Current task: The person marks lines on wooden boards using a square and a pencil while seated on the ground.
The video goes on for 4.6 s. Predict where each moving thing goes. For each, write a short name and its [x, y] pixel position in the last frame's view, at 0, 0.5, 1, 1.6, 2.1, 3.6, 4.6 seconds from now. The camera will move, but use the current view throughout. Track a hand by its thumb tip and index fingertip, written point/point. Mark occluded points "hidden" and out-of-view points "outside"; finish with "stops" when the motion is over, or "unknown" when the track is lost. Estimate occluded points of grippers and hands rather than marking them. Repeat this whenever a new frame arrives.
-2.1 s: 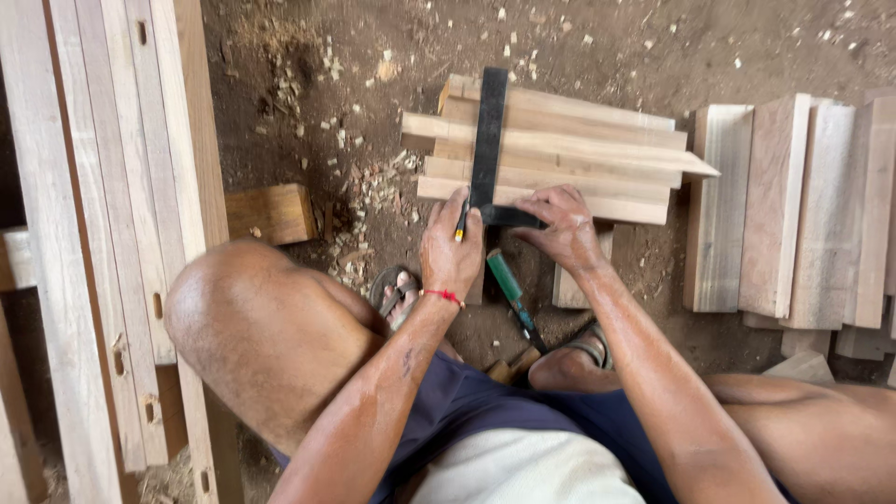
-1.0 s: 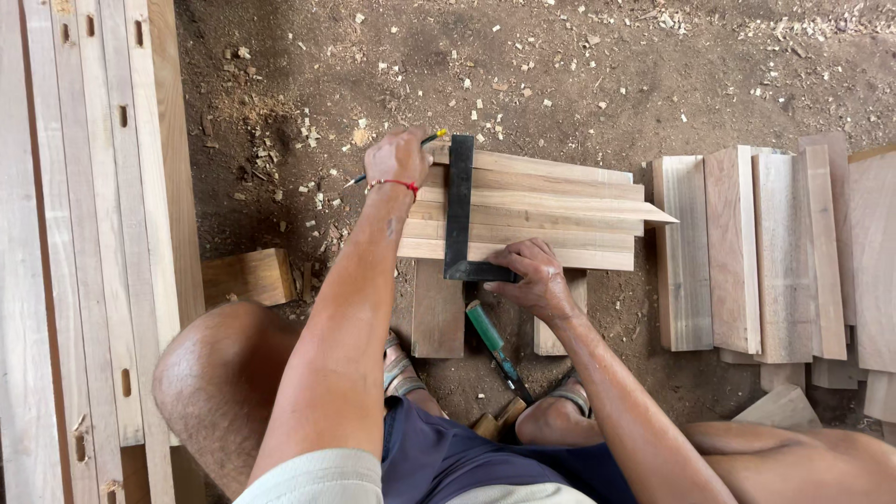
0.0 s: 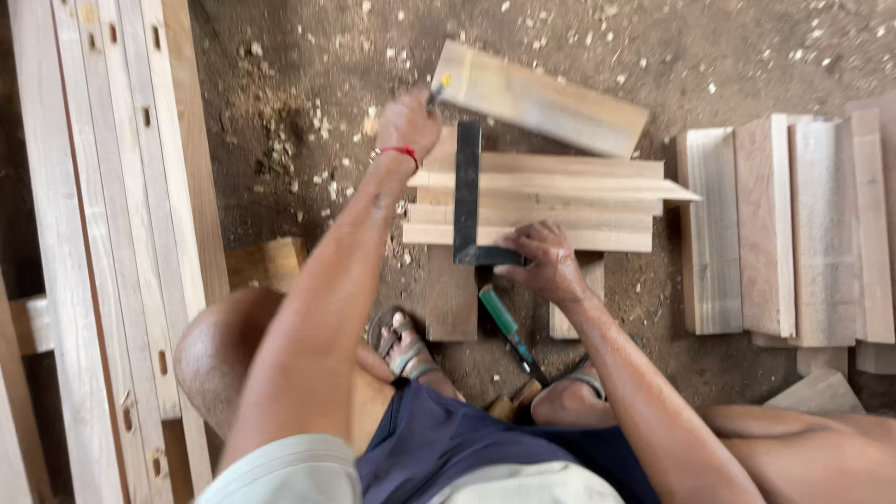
dark pencil with yellow end: [435, 94] [427, 257] [440, 262] [443, 266] [442, 268] [420, 267] [429, 259]
left hand: [432, 104]/[435, 97] [436, 253]/[432, 244] [450, 264]/[437, 240] [451, 263]/[440, 238] [448, 265]/[442, 243] [428, 260]/[424, 247] [436, 256]/[428, 240]

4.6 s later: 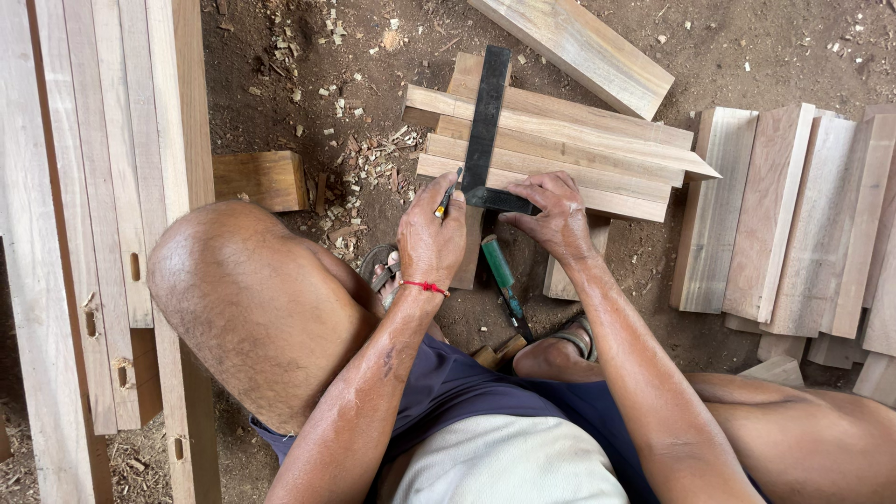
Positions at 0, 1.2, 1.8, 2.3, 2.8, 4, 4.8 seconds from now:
black metal try square: [482, 137] [481, 139] [481, 137] [493, 110] hidden outside outside
dark pencil with yellow end: [447, 197] [448, 200] [446, 204] [447, 172] hidden [388, 74] [367, 29]
pale pinkish wooden board: [539, 186] [539, 186] [539, 186] [539, 186] [539, 186] [507, 228] [821, 101]
left hand: [456, 195]/[449, 175] [458, 197]/[453, 175] [455, 200]/[451, 182] [474, 170]/[467, 173] unknown
right hand: [503, 225]/[508, 191] [502, 225]/[509, 192] [500, 224]/[508, 192] [504, 190]/[521, 166] [526, 187]/[549, 155] [521, 247]/[527, 229] [685, 63]/[725, 27]

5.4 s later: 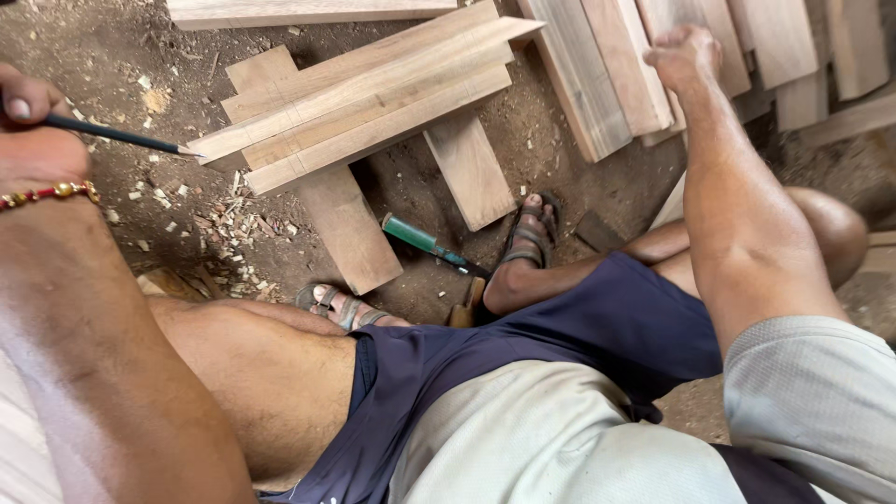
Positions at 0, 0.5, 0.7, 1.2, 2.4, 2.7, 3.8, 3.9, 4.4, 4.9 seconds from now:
black metal try square: hidden hidden hidden outside outside outside [69, 13] [70, 17] [63, 22] [60, 16]
dark pencil with yellow end: [112, 134] [144, 120] [158, 123] [157, 107] [159, 73] [199, 60] [184, 90] [181, 89] [187, 101] [178, 91]
wooden board with reddish face: [574, 73] [586, 46] [592, 33] [585, 40] [591, 43] outside [553, 69] [554, 59] [537, 57] [556, 26]
left hand: outside/[5, 100] [52, 59]/[56, 66] [63, 70]/[70, 76] [50, 42]/[62, 52] outside outside outside outside outside outside
right hand: [647, 56]/[661, 48] [583, 118]/[634, 79] [577, 117]/[633, 82] [578, 111]/[632, 64] [602, 76]/[626, 68] [623, 30]/[622, 26] [577, 90]/[514, 98] [583, 84]/[528, 89] [543, 90]/[525, 82] [533, 87]/[539, 66]

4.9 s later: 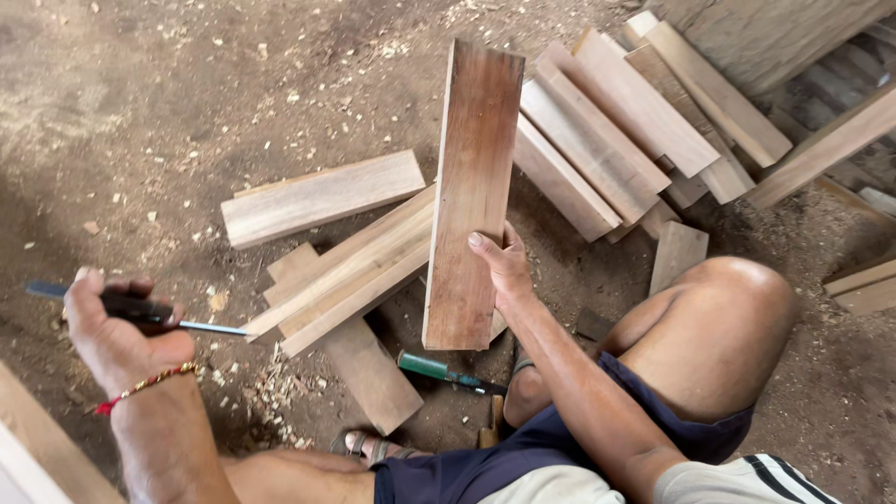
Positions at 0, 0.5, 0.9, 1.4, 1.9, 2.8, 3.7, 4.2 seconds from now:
black metal try square: [119, 304] [144, 302] [144, 298] [120, 319] [120, 306] [140, 370] [240, 408] [254, 389]
dark pencil with yellow end: [199, 326] [219, 325] [216, 321] [189, 336] [199, 327] [255, 361] [338, 408] hidden
wooden board with reddish face: [473, 196] [464, 180] [435, 259] [410, 286] [420, 303] [395, 301] [381, 291] [388, 279]
left hand: [87, 274]/[107, 292] [113, 273]/[134, 288] [116, 269]/[132, 285] [84, 290]/[101, 299] [75, 281]/[99, 292] [185, 325]/[184, 345] [296, 352]/[281, 363] [311, 339]/[285, 342]
right hand: [472, 241]/[477, 221] [467, 256]/[474, 217] [468, 245]/[444, 244] [456, 264]/[429, 263] [442, 290]/[418, 295] [460, 238]/[464, 238] [470, 241]/[471, 224] [467, 241]/[462, 226]

